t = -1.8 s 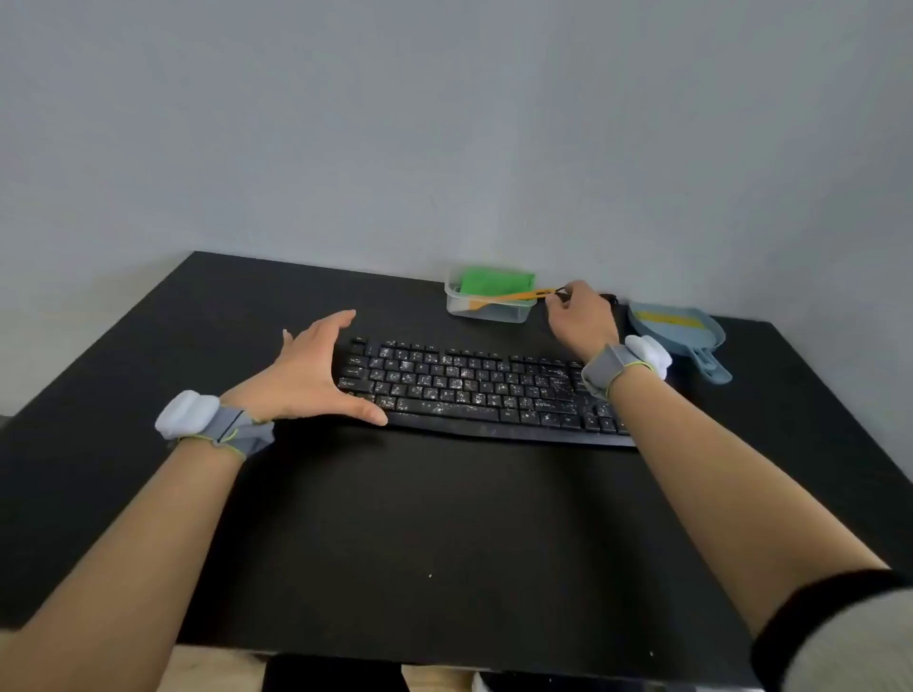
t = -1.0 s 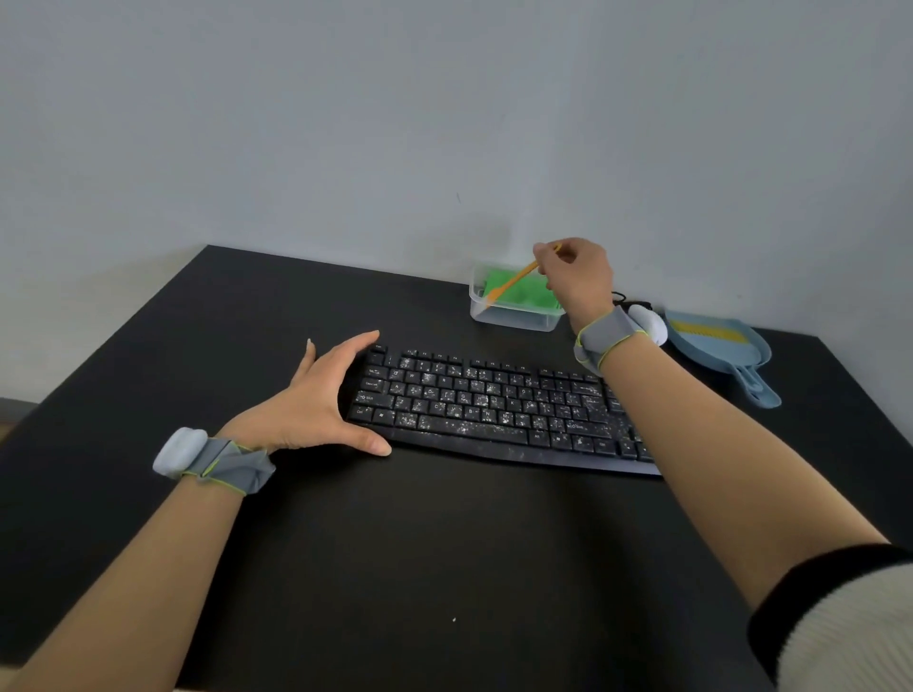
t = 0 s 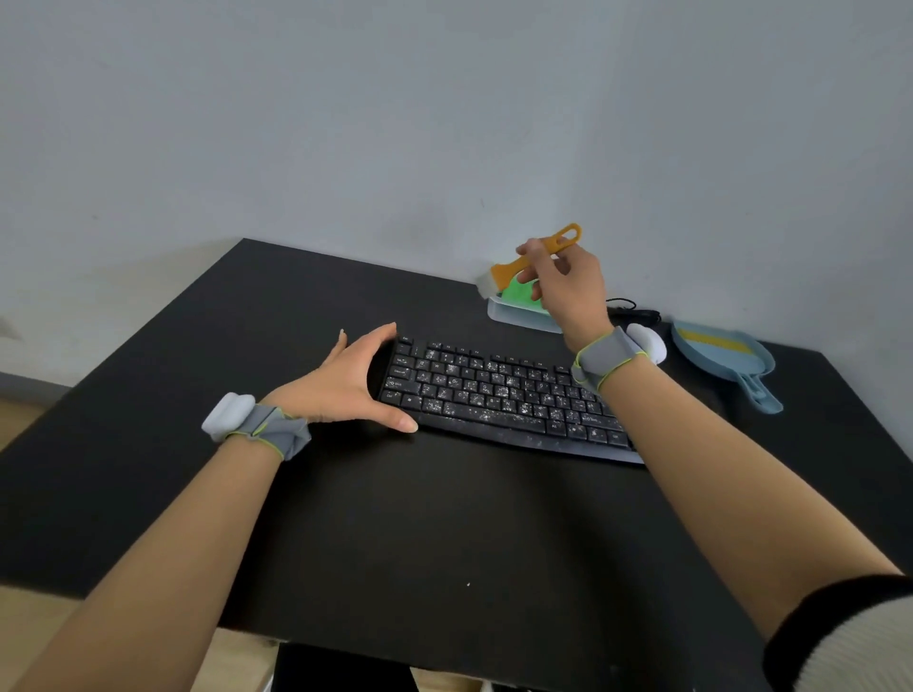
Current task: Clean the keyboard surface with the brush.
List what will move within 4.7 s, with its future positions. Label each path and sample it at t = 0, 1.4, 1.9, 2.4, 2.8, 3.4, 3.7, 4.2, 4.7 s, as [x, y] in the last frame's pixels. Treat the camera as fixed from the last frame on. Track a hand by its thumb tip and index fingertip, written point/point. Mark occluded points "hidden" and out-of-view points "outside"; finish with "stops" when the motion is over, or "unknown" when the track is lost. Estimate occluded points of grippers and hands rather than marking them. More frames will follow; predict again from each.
small orange brush with white bristles: [528, 263] [439, 343] [449, 352] [470, 314] [455, 344] [487, 336] [481, 359] [468, 351] [469, 353]
left hand: [421, 425]/[401, 323] [371, 369]/[390, 332] [380, 366]/[393, 333] [425, 390]/[399, 324] [423, 419]/[398, 327] stops
right hand: [533, 242]/[519, 256] [445, 323]/[432, 342] [455, 334]/[439, 356] [474, 310]/[467, 311] [452, 343]/[448, 346] [493, 331]/[484, 336] [489, 345]/[477, 356] [462, 349]/[461, 354] [464, 355]/[461, 354]

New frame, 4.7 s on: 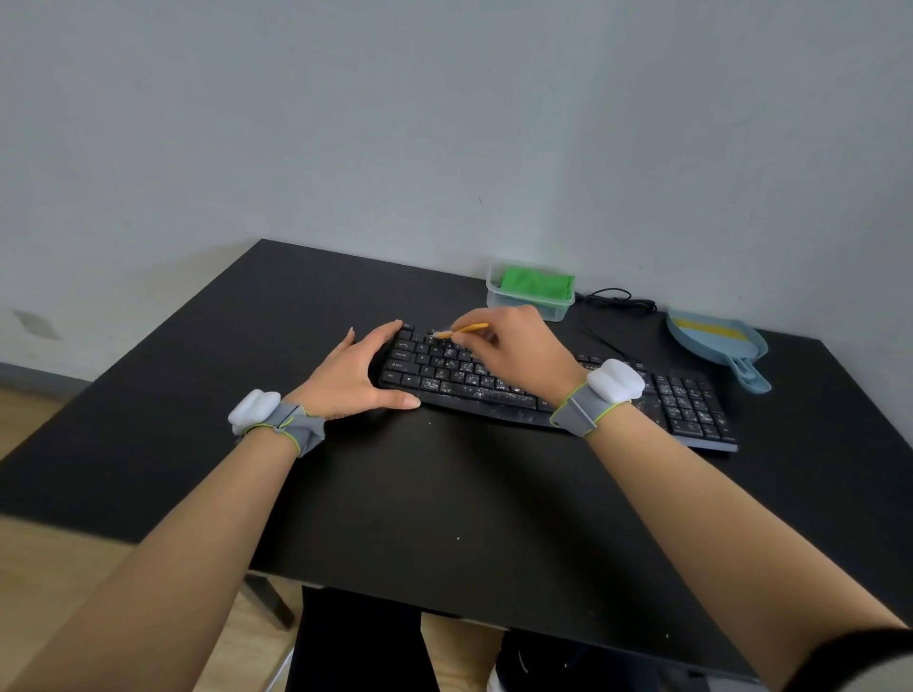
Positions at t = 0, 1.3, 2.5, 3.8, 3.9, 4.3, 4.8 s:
small orange brush with white bristles: [459, 331] [441, 342] [482, 316] [473, 352] [486, 327] [501, 323] [494, 320]
right hand: [454, 333]/[453, 333] [436, 332]/[438, 345] [479, 302]/[485, 323] [468, 334]/[479, 356] [483, 312]/[488, 340] [496, 317]/[515, 344] [490, 309]/[510, 344]

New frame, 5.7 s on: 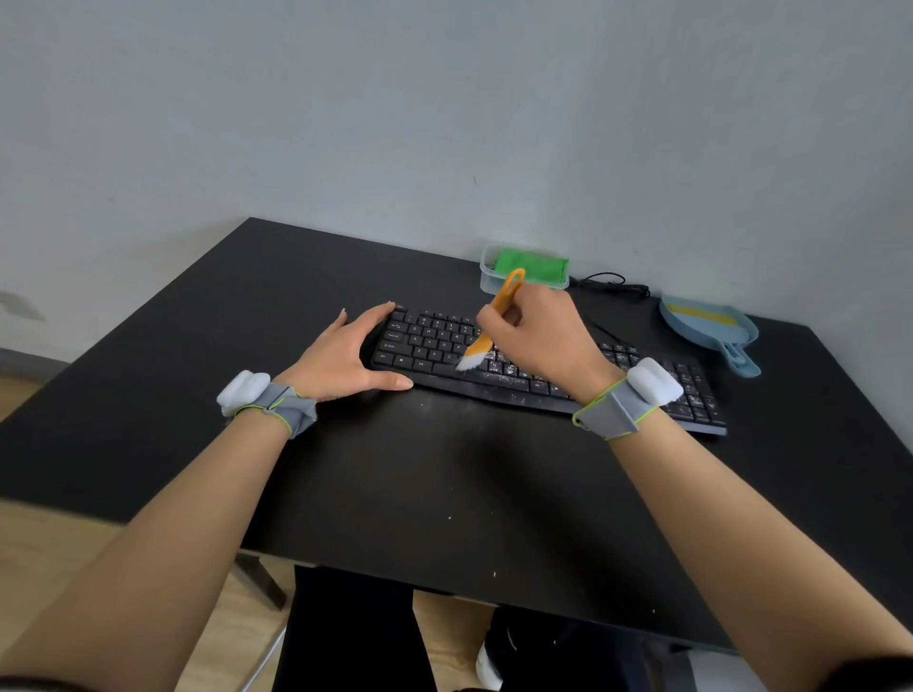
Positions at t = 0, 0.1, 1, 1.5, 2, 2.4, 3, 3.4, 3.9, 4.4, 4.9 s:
small orange brush with white bristles: [492, 321] [498, 323] [509, 300] [517, 313] [513, 325] [518, 328] [532, 304] [534, 305] [534, 320] [537, 325] [559, 295]
left hand: [412, 380]/[391, 304] [414, 382]/[392, 303] [458, 377]/[452, 280] [456, 373]/[450, 283] [459, 373]/[451, 287] [458, 373]/[450, 289] [480, 374]/[475, 283] [479, 375]/[474, 286] [480, 373]/[471, 289] [479, 373]/[470, 289] [508, 377]/[501, 289]
right hand: [488, 309]/[513, 334] [495, 307]/[518, 333] [508, 289]/[518, 320] [513, 296]/[535, 320] [510, 307]/[534, 334] [512, 309]/[535, 337] [530, 292]/[543, 322] [531, 292]/[546, 323] [531, 303]/[556, 332] [533, 309]/[557, 338] [554, 279]/[563, 308]

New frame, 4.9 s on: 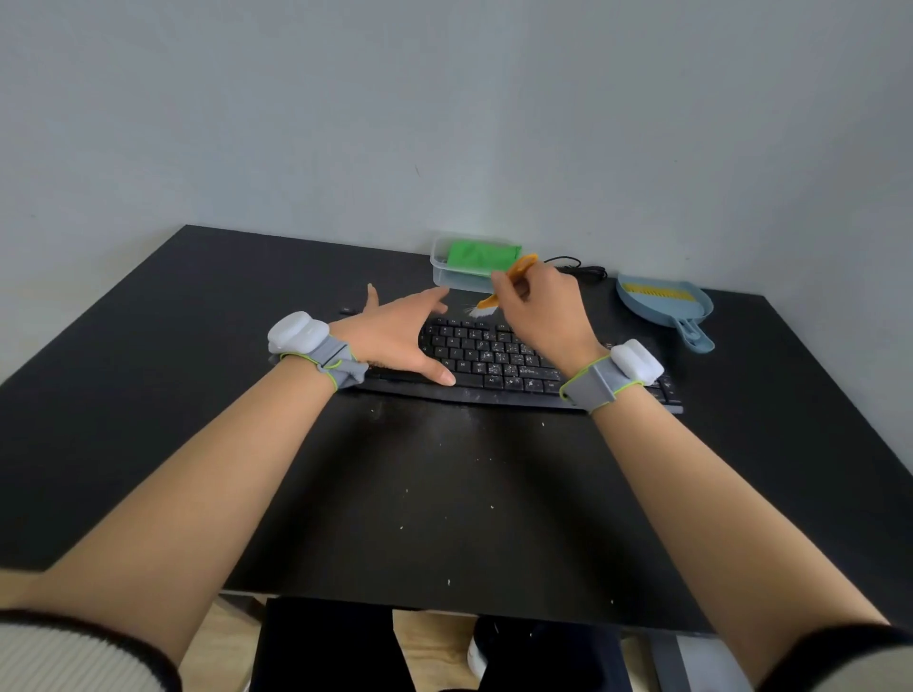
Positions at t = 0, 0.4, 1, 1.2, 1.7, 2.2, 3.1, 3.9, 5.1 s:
small orange brush with white bristles: [504, 285] [510, 283] [501, 309] [504, 316] [520, 302] [524, 302] [518, 309] [516, 287] [526, 322]
left hand: [459, 375]/[448, 282] [462, 379]/[452, 286] [463, 378]/[447, 287] [463, 380]/[447, 288] [467, 375]/[454, 286] [486, 385]/[473, 290] [471, 373]/[455, 288] [483, 377]/[471, 286] [481, 376]/[467, 288]
right hand: [496, 269]/[509, 299] [509, 267]/[522, 298] [495, 294]/[513, 323] [499, 300]/[520, 330] [515, 282]/[526, 315] [515, 289]/[535, 320] [510, 293]/[526, 325] [509, 271]/[517, 299] [519, 300]/[542, 327]

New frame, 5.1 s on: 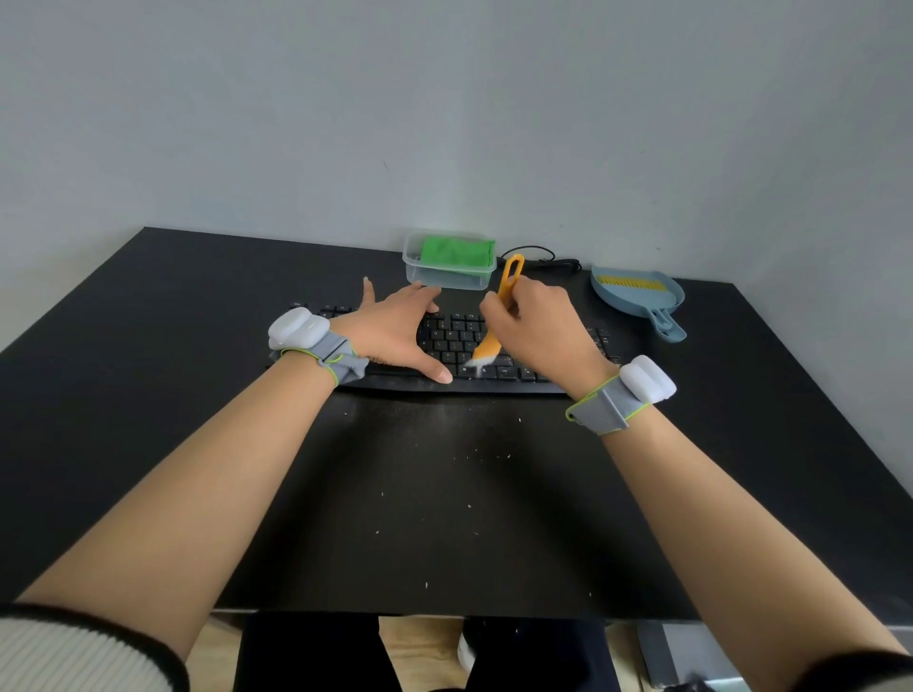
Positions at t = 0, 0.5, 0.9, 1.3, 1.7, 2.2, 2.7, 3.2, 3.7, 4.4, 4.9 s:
small orange brush with white bristles: [498, 317] [490, 316] [508, 302] [514, 282] [516, 297] [516, 316] [516, 315] [539, 284] [532, 306] [540, 316] [550, 303]
left hand: [455, 373]/[439, 284] [457, 372]/[439, 285] [454, 372]/[440, 289] [467, 376]/[451, 286] [474, 374]/[460, 285] [474, 374]/[458, 285] [476, 376]/[459, 288] [482, 378]/[466, 281] [491, 379]/[476, 283] stops
right hand: [490, 295]/[513, 321] [481, 297]/[503, 326] [500, 279]/[512, 307] [507, 262]/[513, 288] [513, 276]/[524, 304] [507, 288]/[533, 318] [509, 293]/[528, 320] [531, 262]/[543, 300] [523, 287]/[548, 313] [535, 296]/[551, 321] [550, 280]/[549, 307]

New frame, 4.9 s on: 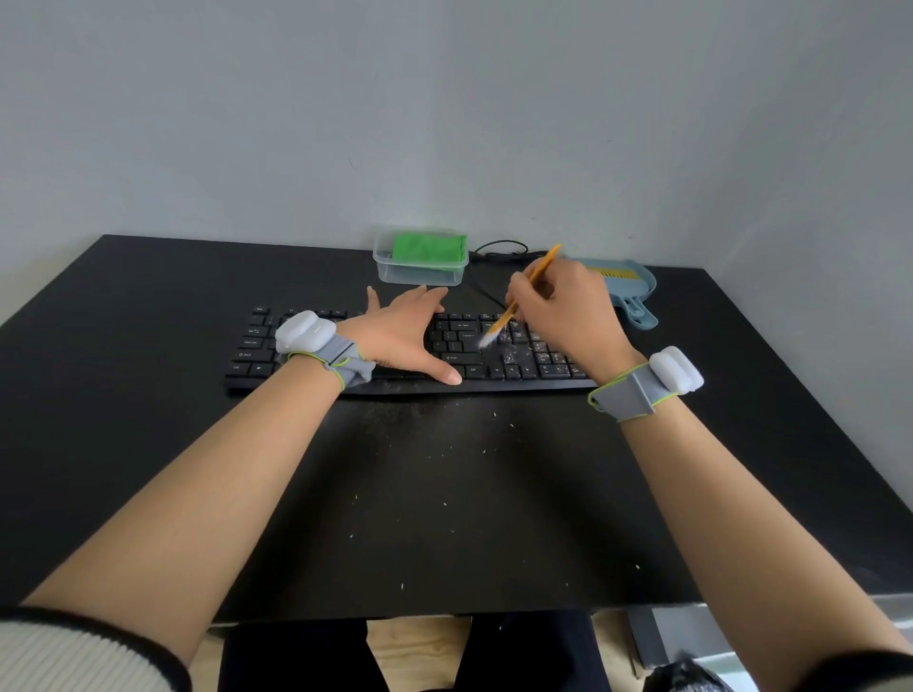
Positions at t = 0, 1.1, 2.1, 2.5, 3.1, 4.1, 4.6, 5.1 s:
small orange brush with white bristles: [519, 297] [528, 299] [526, 321] [537, 305] [550, 303] [553, 314] [536, 293] [555, 302]
right hand: [517, 273]/[518, 301] [513, 271]/[540, 308] [519, 294]/[526, 325] [528, 277]/[525, 308] [535, 270]/[534, 310] [539, 275]/[543, 323] [520, 282]/[528, 301] [533, 271]/[557, 322]

